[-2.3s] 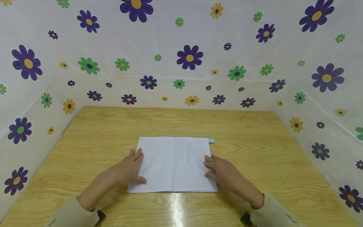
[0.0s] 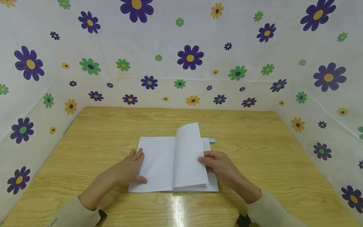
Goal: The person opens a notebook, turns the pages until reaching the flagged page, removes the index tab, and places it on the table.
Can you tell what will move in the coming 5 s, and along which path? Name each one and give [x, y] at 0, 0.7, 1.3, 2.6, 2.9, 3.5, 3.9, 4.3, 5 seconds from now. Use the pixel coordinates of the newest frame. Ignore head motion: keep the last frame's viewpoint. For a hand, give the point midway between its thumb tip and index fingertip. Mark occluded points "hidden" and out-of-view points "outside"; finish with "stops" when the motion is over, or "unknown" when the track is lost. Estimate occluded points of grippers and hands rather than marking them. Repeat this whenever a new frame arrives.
right hand: [198, 158] [190, 155] [186, 154] [176, 156] [176, 156] [191, 159] [197, 162] [198, 166] [203, 169]

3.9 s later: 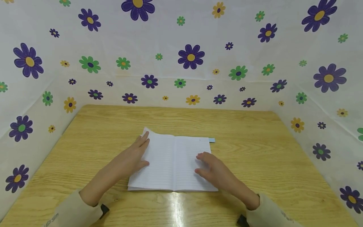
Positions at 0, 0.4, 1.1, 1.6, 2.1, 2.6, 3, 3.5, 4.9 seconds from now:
left hand: [150, 150] [155, 156] [156, 165] [148, 165] [148, 165] unknown
right hand: [197, 162] [198, 166] [202, 169] [203, 170] [204, 168] [205, 169] [207, 170] [206, 160] [201, 156]

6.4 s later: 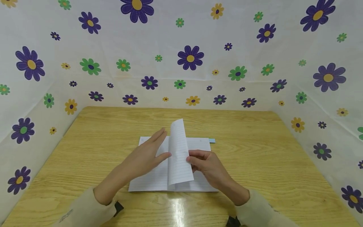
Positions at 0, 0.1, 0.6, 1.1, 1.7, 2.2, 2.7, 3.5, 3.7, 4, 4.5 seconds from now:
left hand: [170, 142] [173, 141] [181, 140] unknown
right hand: [187, 155] [186, 155] [182, 155] [179, 156] [183, 160] [198, 162] [200, 169] [201, 170] unknown

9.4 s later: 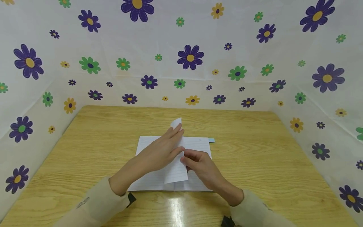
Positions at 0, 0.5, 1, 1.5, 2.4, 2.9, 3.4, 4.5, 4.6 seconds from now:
left hand: [184, 139] [182, 142] [169, 149] [158, 155] [159, 165] [166, 167] [163, 169] unknown
right hand: [180, 154] [177, 156] [191, 162] [200, 167] [201, 171] [201, 171] [201, 171] [205, 169] [205, 169]

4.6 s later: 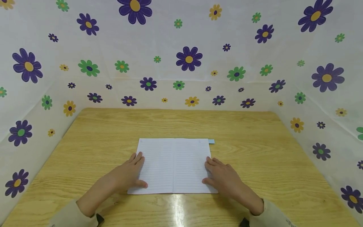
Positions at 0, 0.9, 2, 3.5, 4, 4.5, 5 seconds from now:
right hand: [205, 170] [205, 170] [204, 160] [188, 159] [182, 160] [179, 160] [177, 161]

